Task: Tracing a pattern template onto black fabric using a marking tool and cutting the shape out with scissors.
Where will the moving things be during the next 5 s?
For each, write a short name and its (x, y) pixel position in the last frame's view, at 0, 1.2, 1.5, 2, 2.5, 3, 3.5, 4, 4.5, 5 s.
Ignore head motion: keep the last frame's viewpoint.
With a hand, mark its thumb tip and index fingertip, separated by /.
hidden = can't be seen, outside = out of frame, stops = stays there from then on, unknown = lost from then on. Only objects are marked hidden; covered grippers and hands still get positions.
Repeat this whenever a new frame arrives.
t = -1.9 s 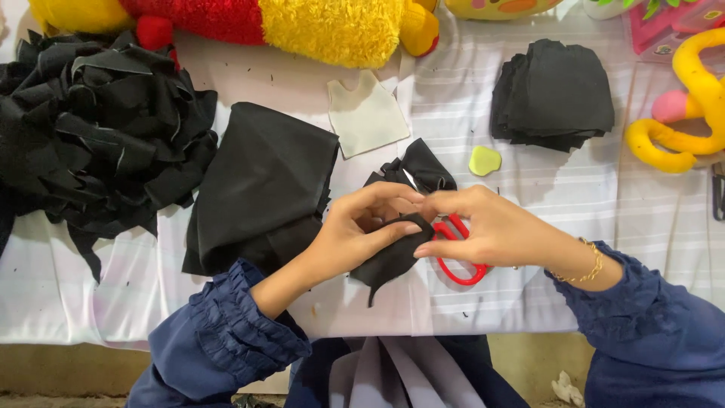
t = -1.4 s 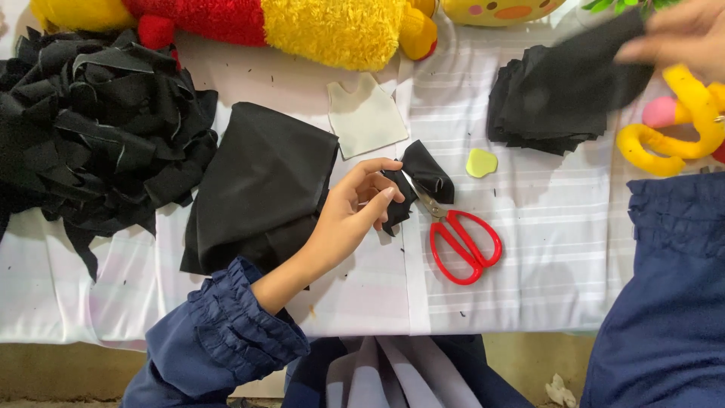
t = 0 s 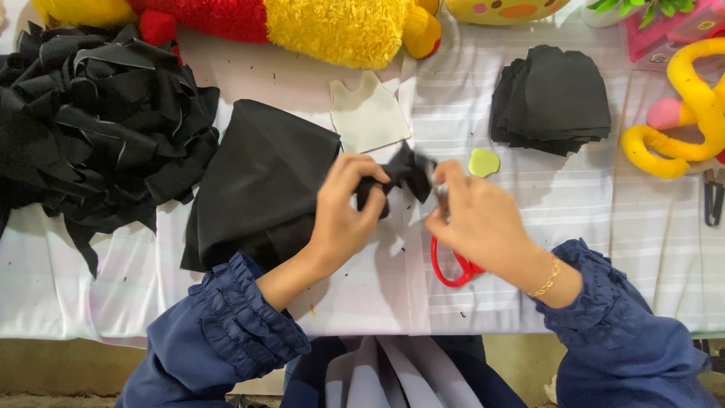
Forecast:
long black fabric with rounded end: (270, 173) (270, 173) (270, 173) (245, 174) (341, 186) (502, 95) (429, 178) (389, 166) (382, 198) (401, 93)
left hand: (374, 183)/(384, 181) (186, 78)/(87, 36) (317, 212)/(303, 184) (332, 145)/(348, 142) (424, 227)/(430, 237) (408, 197)/(398, 168) (380, 173)/(386, 187) (418, 188)/(396, 151) (341, 185)/(316, 221) (343, 17)/(365, 20)
right hand: (438, 214)/(441, 180) (423, 186)/(420, 186) (400, 208)/(398, 204) (398, 208)/(398, 167) (430, 181)/(398, 170) (535, 36)/(574, 90) (506, 149)/(516, 190) (409, 231)/(447, 124) (490, 208)/(475, 196) (515, 77)/(508, 44)

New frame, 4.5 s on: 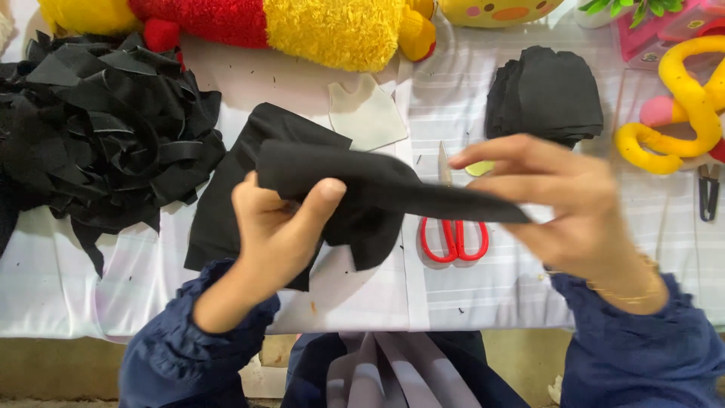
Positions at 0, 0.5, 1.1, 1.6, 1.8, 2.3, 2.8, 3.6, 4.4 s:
red-handled scissors: (451, 223) (451, 223) (451, 223) (491, 212) (502, 210) stops
long black fabric with rounded end: (374, 193) (390, 92) (375, 190) (381, 189) (379, 189) (384, 195) (495, 286) (431, 250) (399, 162)
left hand: (334, 180)/(311, 216) (331, 21)/(353, 24) (366, 266)/(369, 220) (345, 213)/(338, 185) (358, 252)/(339, 205) (391, 281)/(384, 222) (426, 386)/(429, 250) (380, 206)/(375, 216) (368, 252)/(383, 239)
right hand: (478, 201)/(463, 190) (499, 75)/(490, 44) (445, 245)/(423, 232) (463, 233)/(453, 198) (441, 258)/(439, 227) (447, 239)/(446, 237) (560, 220)/(564, 192) (510, 194)/(503, 212) (450, 221)/(447, 223)

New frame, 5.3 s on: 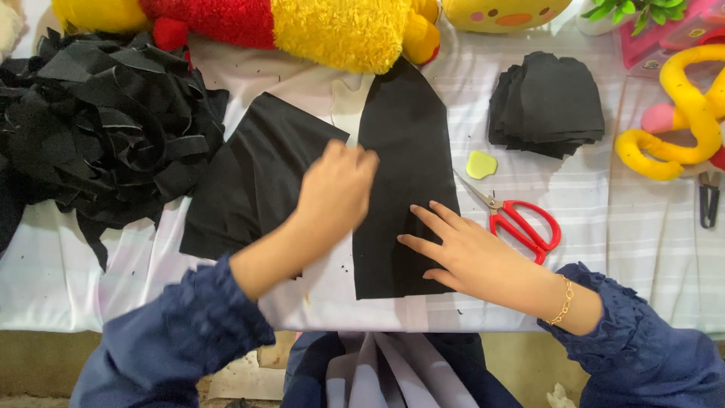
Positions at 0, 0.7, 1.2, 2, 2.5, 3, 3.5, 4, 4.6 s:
white vest-shaped pattern template: (348, 111) (358, 108) (353, 44) (414, 251) (415, 255) (417, 246) stops
yellow-green tailor's chalk: (480, 165) (480, 165) (477, 159) (483, 163) (438, 217) (443, 205) (448, 196) (446, 193) (448, 204)
left hand: (351, 179)/(363, 175) (366, 120)/(348, 98) (337, 38)/(328, 19) (404, 231)/(402, 197) (410, 242)/(413, 209) (411, 247)/(402, 205) (416, 245)/(421, 222) (428, 272)/(431, 228) (427, 270)/(429, 232)
right hand: (425, 276)/(403, 237) (424, 274)/(402, 236) (469, 187)/(467, 168) (473, 164)/(472, 154) (440, 220)/(435, 222) (438, 206)/(429, 204) (441, 190)/(441, 192) (438, 189)/(439, 194) (440, 204)/(442, 208)

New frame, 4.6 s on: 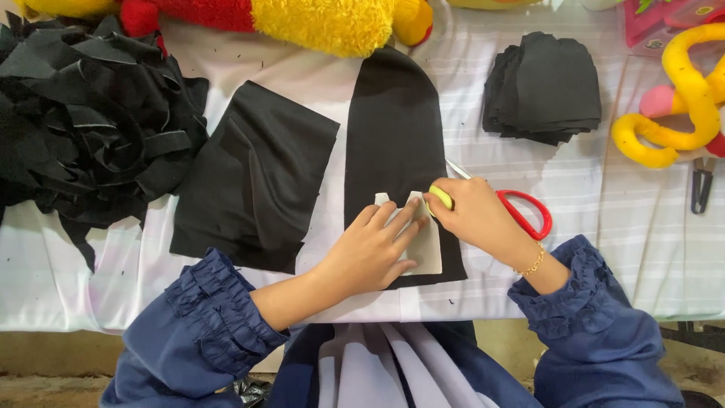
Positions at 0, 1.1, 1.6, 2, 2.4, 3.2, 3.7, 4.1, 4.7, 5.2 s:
yellow-green tailor's chalk: (439, 197) (439, 187) (445, 172) (437, 170) (424, 182) (428, 184) (418, 191) (408, 204) (414, 180) (402, 182)
left hand: (418, 264)/(420, 226) (406, 261)/(413, 227) (408, 261)/(417, 225) (409, 261)/(418, 226) (407, 258)/(421, 223) (406, 258)/(420, 221) (407, 257)/(425, 230) (401, 254)/(428, 228) (403, 257)/(415, 229) (407, 263)/(386, 214)
right hand: (432, 196)/(434, 198) (436, 177)/(430, 188) (454, 158)/(440, 172) (433, 169)/(433, 165) (417, 182)/(416, 180) (425, 187)/(420, 181) (425, 190)/(416, 187) (420, 196)/(413, 199) (419, 186)/(406, 178) (402, 180)/(402, 186)

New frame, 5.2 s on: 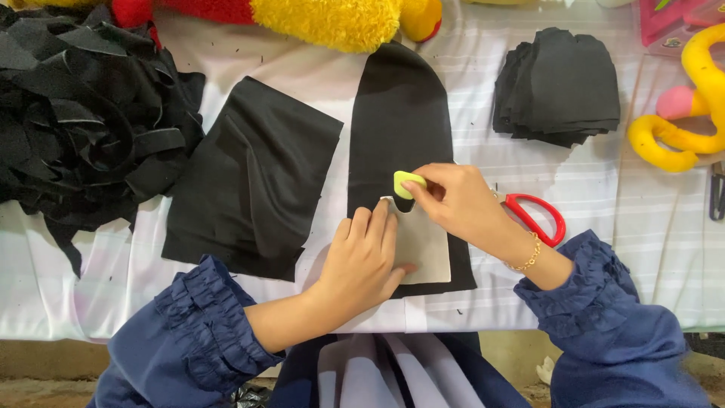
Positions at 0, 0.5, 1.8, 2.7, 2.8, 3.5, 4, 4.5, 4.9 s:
yellow-green tailor's chalk: (408, 185) (402, 188) (383, 189) (381, 204) (379, 207) (371, 235) (453, 203) (454, 213) (455, 214)
left hand: (412, 270)/(390, 219) (414, 267)/(392, 218) (412, 265)/(395, 220) (412, 261)/(415, 228) (410, 263)/(417, 230) (406, 264)/(407, 238) (396, 258)/(430, 233) (417, 265)/(431, 236) (423, 272)/(429, 236)
right hand: (408, 183)/(407, 189) (398, 187)/(405, 197) (386, 196)/(388, 190) (397, 193)/(389, 195) (398, 195)/(388, 198) (391, 221)/(373, 223) (452, 203)/(462, 214) (450, 215)/(457, 219) (451, 214)/(458, 217)

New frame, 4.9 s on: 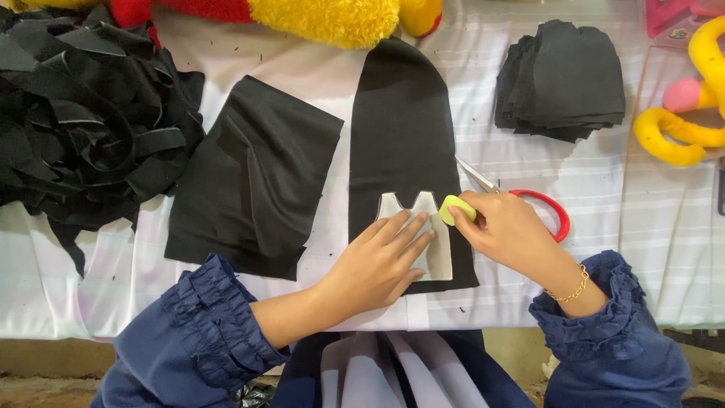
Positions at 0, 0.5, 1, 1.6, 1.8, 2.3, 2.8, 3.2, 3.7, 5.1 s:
yellow-green tailor's chalk: (457, 211) (459, 216) (461, 233) (465, 269) (477, 221) (463, 237) (464, 248) (464, 266) (466, 252) (438, 284)
left hand: (425, 270)/(431, 234) (424, 270)/(432, 233) (425, 271)/(433, 234) (424, 270)/(431, 234) (422, 270)/(429, 232) (412, 268)/(443, 248) (411, 273)/(443, 250) (411, 272)/(442, 249) (403, 254)/(443, 249) (369, 264)/(434, 260)
right hand: (452, 212)/(460, 214) (454, 218)/(462, 219) (453, 230)/(470, 245) (455, 264)/(474, 280) (476, 220)/(506, 245) (458, 237)/(474, 258) (459, 246)/(476, 270) (458, 266)/(471, 287) (462, 262)/(470, 258) (450, 291)/(438, 281)

